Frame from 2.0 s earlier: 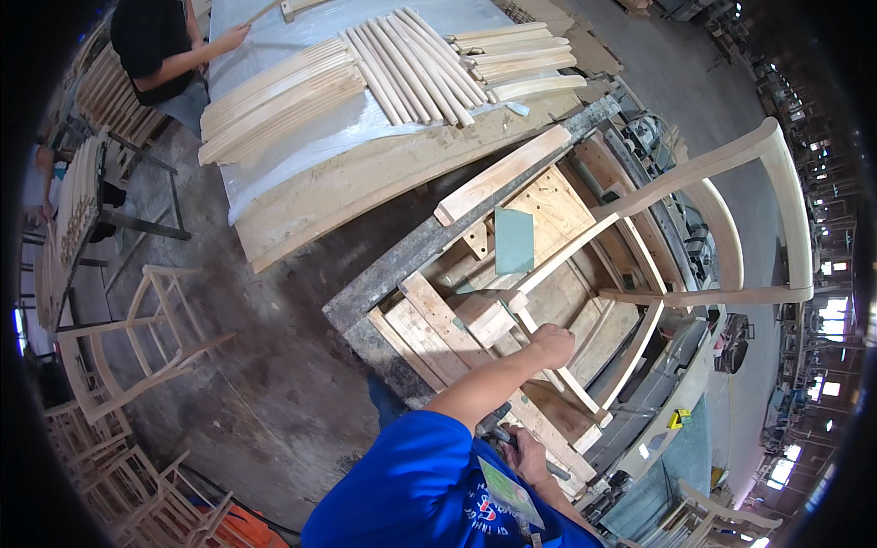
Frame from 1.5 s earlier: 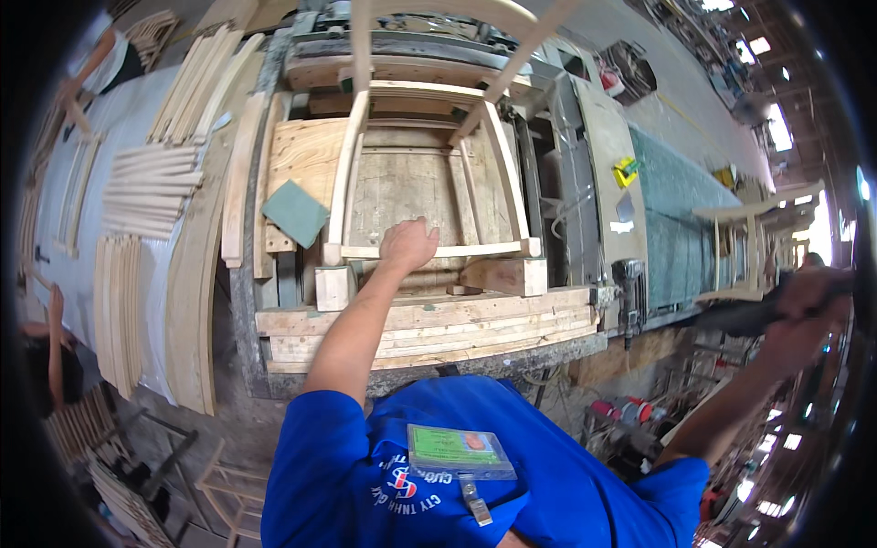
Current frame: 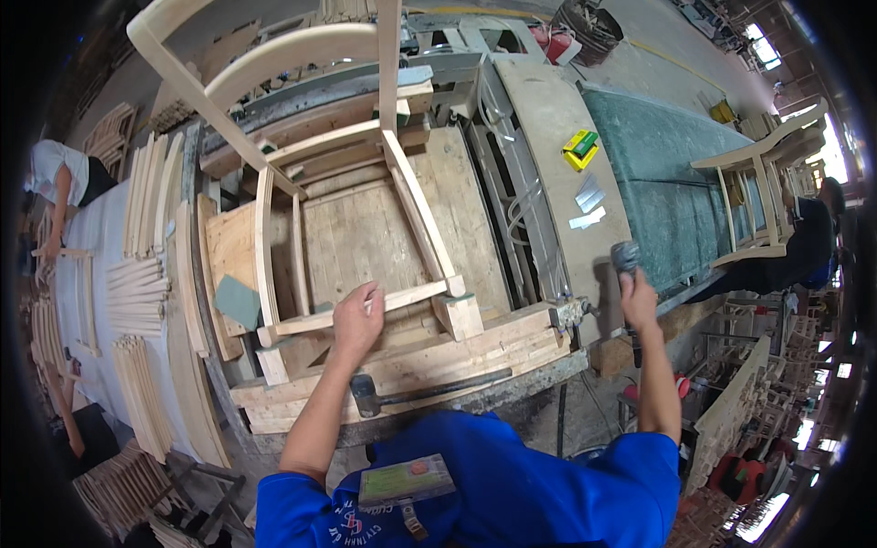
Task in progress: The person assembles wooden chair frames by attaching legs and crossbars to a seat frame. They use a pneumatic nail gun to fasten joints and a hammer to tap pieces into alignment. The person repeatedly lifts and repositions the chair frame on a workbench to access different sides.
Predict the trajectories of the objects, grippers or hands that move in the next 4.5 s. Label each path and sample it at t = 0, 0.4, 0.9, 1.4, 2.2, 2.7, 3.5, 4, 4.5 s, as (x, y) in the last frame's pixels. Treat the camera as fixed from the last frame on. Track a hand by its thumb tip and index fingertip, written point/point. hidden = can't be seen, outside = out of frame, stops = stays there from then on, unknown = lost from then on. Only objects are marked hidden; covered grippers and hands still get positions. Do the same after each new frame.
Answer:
pneumatic nail gun: (628, 274) (578, 268) (515, 262) (480, 256) (414, 256) (409, 257) (373, 164) (364, 159) (440, 179)
left hand: (375, 295)/(371, 288) (532, 340)/(519, 301) (477, 345)/(452, 330) (478, 352)/(476, 305) (451, 255)/(475, 250) (452, 257)/(481, 256) (334, 177)/(351, 175) (328, 169)/(347, 170) (442, 264)/(418, 243)
right hand: (616, 272)/(624, 270) (627, 237)/(594, 259) (564, 234)/(527, 260) (518, 226)/(497, 257) (398, 244)/(418, 259) (392, 247)/(413, 261) (366, 198)/(374, 182) (359, 191)/(365, 172) (460, 168)/(455, 159)

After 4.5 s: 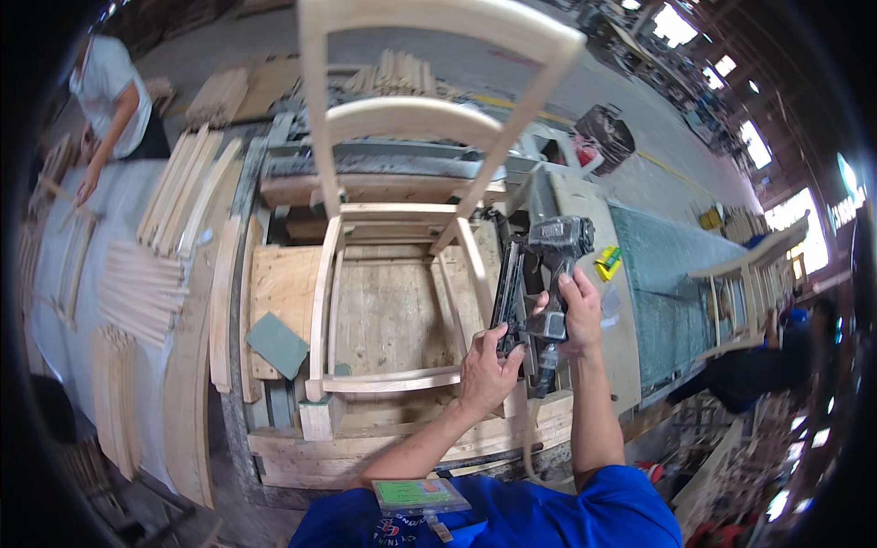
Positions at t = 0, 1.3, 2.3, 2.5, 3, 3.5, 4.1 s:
pneumatic nail gun: (545, 281) (630, 474) (675, 439) (664, 433) (650, 433) (636, 412) (621, 403)
silver strip of nails: hidden (602, 315) (639, 389) (622, 396) (597, 394) hidden hidden
left hand: (522, 349)/(501, 328) (593, 319)/(589, 313) (628, 400)/(622, 392) (614, 409)/(606, 401) (599, 397)/(589, 394) (591, 398)/(578, 398) (593, 364)/(586, 377)
right hand: (561, 275)/(555, 266) (633, 467)/(653, 466) (685, 444)/(701, 425) (675, 438)/(693, 414) (665, 442)/(685, 406) (654, 433)/(672, 398) (652, 419)/(663, 379)

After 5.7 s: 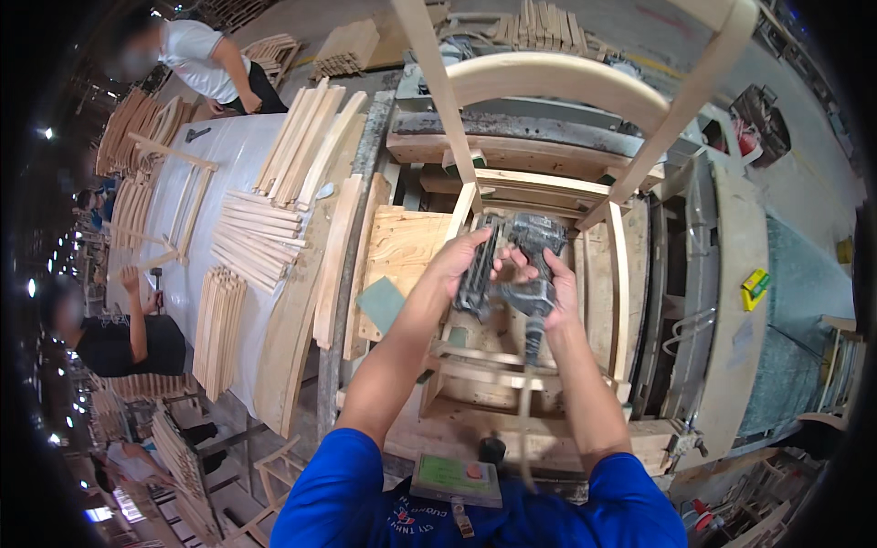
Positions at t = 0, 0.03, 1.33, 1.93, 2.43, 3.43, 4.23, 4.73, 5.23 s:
pneumatic nail gun: (514, 267) (515, 259) (486, 233) (502, 338) (481, 352) (502, 270) (502, 266) (558, 264) (559, 272)
left hand: (488, 226)/(502, 240) (485, 224)/(500, 235) (456, 200)/(481, 202) (477, 359)/(499, 365) (448, 362)/(466, 367) (463, 226)/(449, 210) stops
right hand: (548, 247)/(520, 248) (544, 242)/(518, 242) (521, 232)/(491, 222) (525, 301)/(507, 311) (496, 317)/(478, 329) (501, 255)/(497, 269) (503, 251)/(498, 261) (566, 246)/(548, 258) (570, 256)/(556, 262)

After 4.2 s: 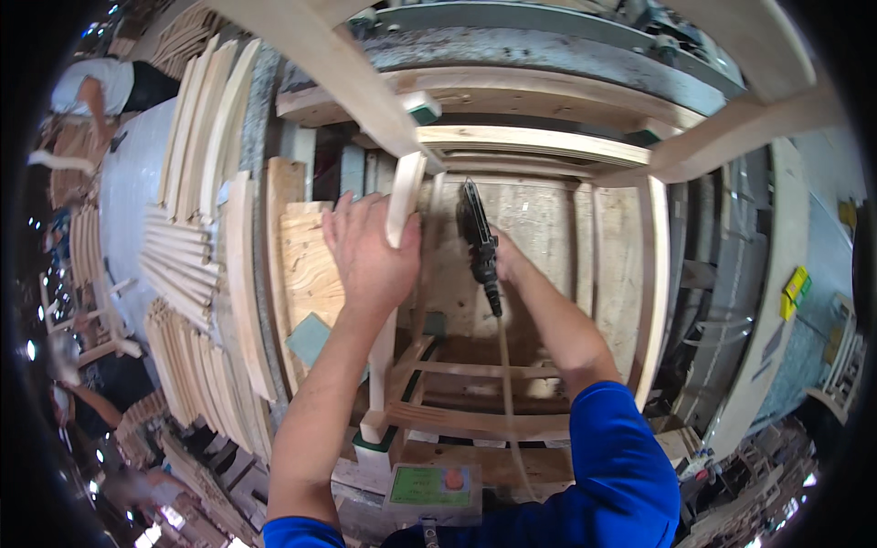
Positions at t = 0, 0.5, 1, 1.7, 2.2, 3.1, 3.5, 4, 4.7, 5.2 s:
wooden chair frame: (528, 205) (528, 205) (528, 205) (528, 205) (528, 205) (528, 205) (528, 205) (528, 205) (528, 205) (564, 167)
pneumatic nail gun: (478, 240) (552, 229) (554, 237) (471, 305) (464, 324) (567, 300) (568, 298) (555, 326) (740, 413) (744, 451)
left hand: (409, 220)/(391, 200) (405, 224)/(382, 202) (405, 223)/(385, 204) (414, 218)/(391, 199) (413, 218)/(393, 197) (408, 223)/(390, 202) (409, 222)/(389, 200) (401, 219)/(363, 181) (397, 301)/(354, 266) (402, 302)/(377, 253)
right hand: (477, 218)/(471, 234) (562, 206)/(538, 220) (566, 215)/(550, 225) (471, 304)/(485, 275) (454, 318)/(456, 280) (548, 313)/(550, 311) (550, 316)/(552, 309) (586, 346)/(573, 296) (742, 432)/(751, 432) (742, 446)/(754, 438)

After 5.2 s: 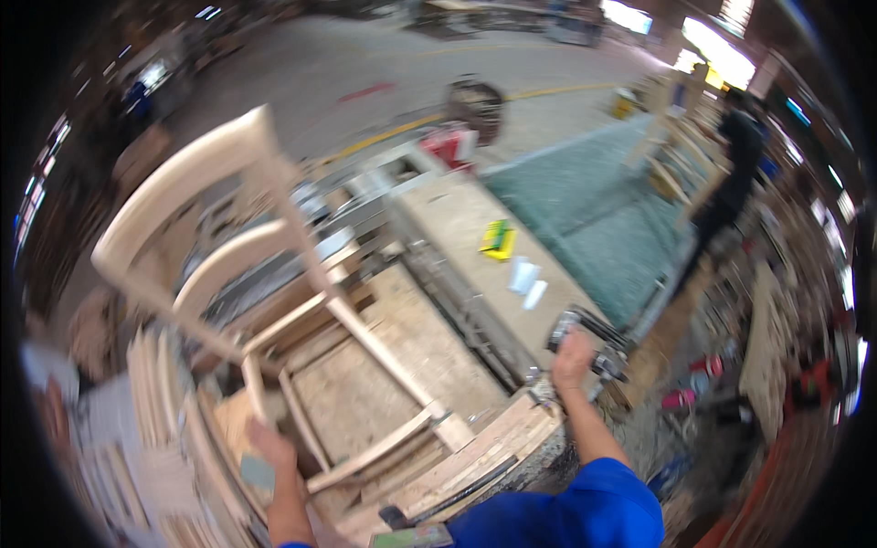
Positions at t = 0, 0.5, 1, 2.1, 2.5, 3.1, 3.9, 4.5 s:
wooden chair frame: (302, 336) (289, 352) (299, 309) (659, 215) (648, 159) (631, 156) (629, 181) hidden
pneumatic nail gun: (586, 342) (565, 347) stops
left hand: (267, 433)/(241, 409) (262, 439)/(242, 418) (260, 412)/(242, 393) (644, 308)/(626, 281) (637, 233)/(630, 228) (629, 200)/(614, 201) (489, 503)/(474, 501) outside
right hand: (554, 346)/(559, 332) (377, 382)/(379, 373) (417, 352)/(414, 339) (717, 372)/(717, 356) (684, 283)/(689, 284) (664, 223)/(666, 227) (671, 222)/(662, 220) (442, 540)/(441, 538)

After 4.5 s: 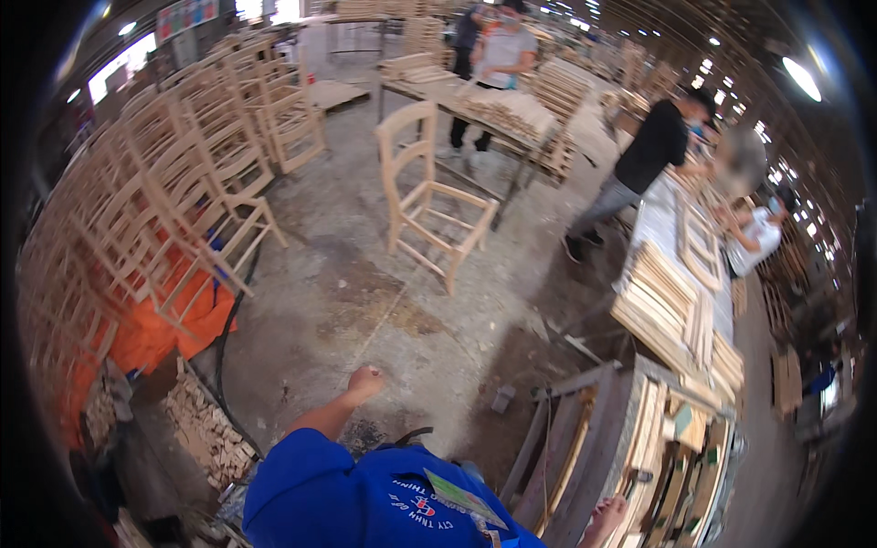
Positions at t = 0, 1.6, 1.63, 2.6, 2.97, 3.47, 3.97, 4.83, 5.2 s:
wooden chair frame: (432, 205) (432, 222) (437, 221) (592, 369) (597, 521) (664, 526) (681, 514) (603, 521) (595, 500)
left hand: (390, 375)/(385, 377) (418, 151)/(415, 149) (427, 148)/(424, 146) unknown
right hand: (622, 497)/(620, 498) (379, 365)/(368, 366) (380, 366)/(369, 366) (432, 410)/(441, 427) (477, 522)/(500, 520) unknown

